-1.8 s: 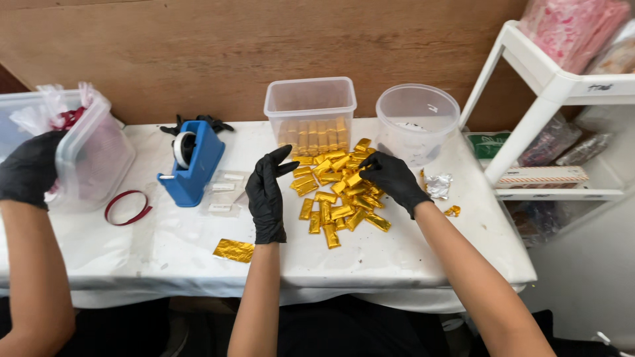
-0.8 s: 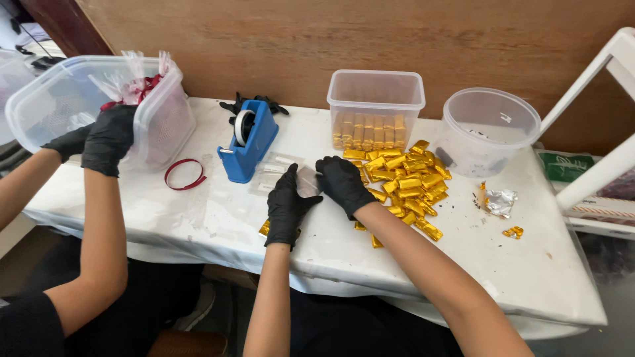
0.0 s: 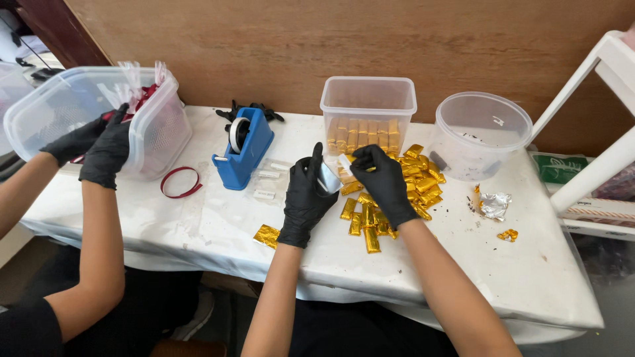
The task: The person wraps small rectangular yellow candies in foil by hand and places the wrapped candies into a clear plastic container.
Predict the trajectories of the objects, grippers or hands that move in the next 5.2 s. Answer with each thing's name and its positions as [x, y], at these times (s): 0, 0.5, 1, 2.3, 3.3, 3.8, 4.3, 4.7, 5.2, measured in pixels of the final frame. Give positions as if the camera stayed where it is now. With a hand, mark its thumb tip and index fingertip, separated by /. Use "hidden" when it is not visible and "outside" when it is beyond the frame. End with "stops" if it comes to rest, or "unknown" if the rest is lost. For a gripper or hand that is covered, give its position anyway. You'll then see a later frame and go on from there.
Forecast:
left hand: [338, 193]/[319, 152] [334, 198]/[327, 146] [336, 201]/[331, 147] [346, 199]/[329, 146] [347, 197]/[325, 147] [345, 199]/[325, 150] [348, 199]/[332, 152] [346, 203]/[336, 153] [342, 191]/[318, 147]
right hand: [352, 167]/[355, 156] [344, 173]/[338, 168] [339, 182]/[336, 174] [348, 170]/[341, 168] [347, 168]/[341, 166] [345, 174]/[338, 169] [344, 174]/[339, 171] [344, 177]/[340, 173] [345, 167]/[347, 165]

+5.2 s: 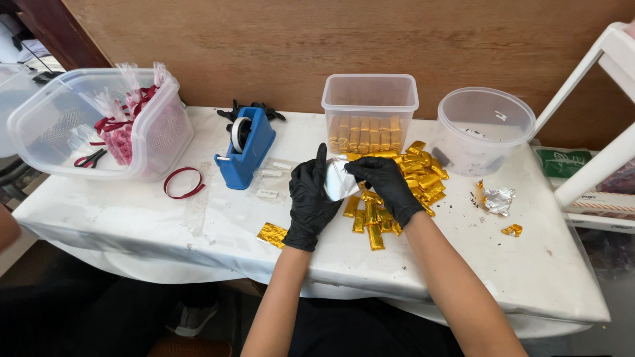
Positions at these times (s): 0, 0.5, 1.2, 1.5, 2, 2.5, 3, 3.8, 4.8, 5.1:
stack of silver foil sheets: [335, 181] [321, 178] [303, 194] stops
gold and silver foil wrapper: [341, 178] [360, 149] [369, 162] [391, 171] [450, 185] [466, 184] [434, 170] [462, 201] [446, 183] [447, 182]
left hand: [344, 191]/[319, 147] [332, 188]/[304, 147] [370, 159]/[354, 146] [401, 171]/[388, 154] [458, 183]/[445, 166] [481, 179]/[469, 157] [439, 157]/[426, 162] [450, 182]/[452, 189] [443, 168]/[440, 172] [456, 176]/[447, 173]
right hand: [346, 167]/[348, 165] [377, 139]/[382, 139] [381, 151]/[385, 143] [399, 162]/[404, 155] [468, 175]/[469, 168] [480, 183]/[484, 186] [497, 116]/[502, 111] [474, 133]/[475, 117] [453, 185]/[461, 171] [453, 184]/[465, 171]

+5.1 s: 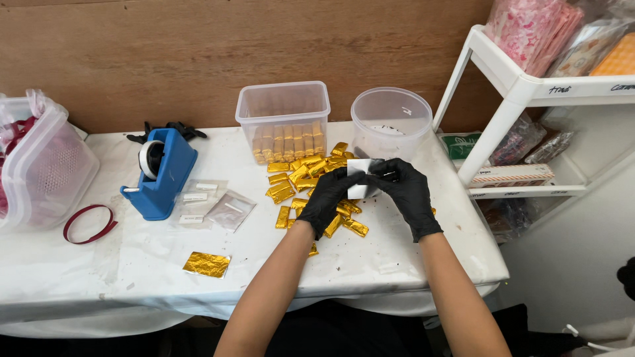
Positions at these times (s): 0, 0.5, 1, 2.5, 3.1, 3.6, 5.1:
gold and silver foil wrapper: [363, 178] [363, 174] [365, 183] [361, 194] [361, 186] [361, 181] [367, 172]
left hand: [369, 171]/[362, 169] [369, 174]/[360, 166] [374, 183]/[364, 173] [369, 185]/[368, 176] [368, 188]/[357, 151] [373, 188]/[366, 172] [379, 191]/[371, 164]
right hand: [367, 179]/[376, 165] [392, 160]/[393, 156] [373, 179]/[381, 171] [376, 176]/[374, 173] [367, 186]/[374, 169] [370, 188]/[377, 168] [377, 173]/[383, 165]

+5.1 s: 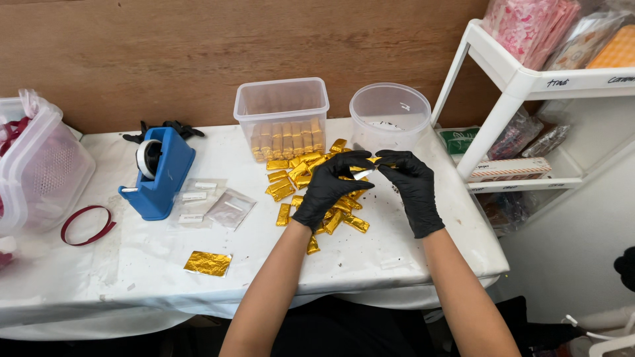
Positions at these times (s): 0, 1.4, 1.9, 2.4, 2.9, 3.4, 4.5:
left hand: [378, 185]/[369, 159] [371, 170]/[362, 156] [370, 170]/[360, 157] [373, 172]/[361, 160] [362, 163]/[357, 164] [361, 160]/[353, 162] [370, 169]/[362, 168]
right hand: [375, 168]/[381, 160] [369, 169]/[377, 163] [387, 161]/[391, 155] [372, 169]/[378, 156] [376, 163]/[378, 156] [387, 154]/[381, 154] [379, 164]/[378, 172]

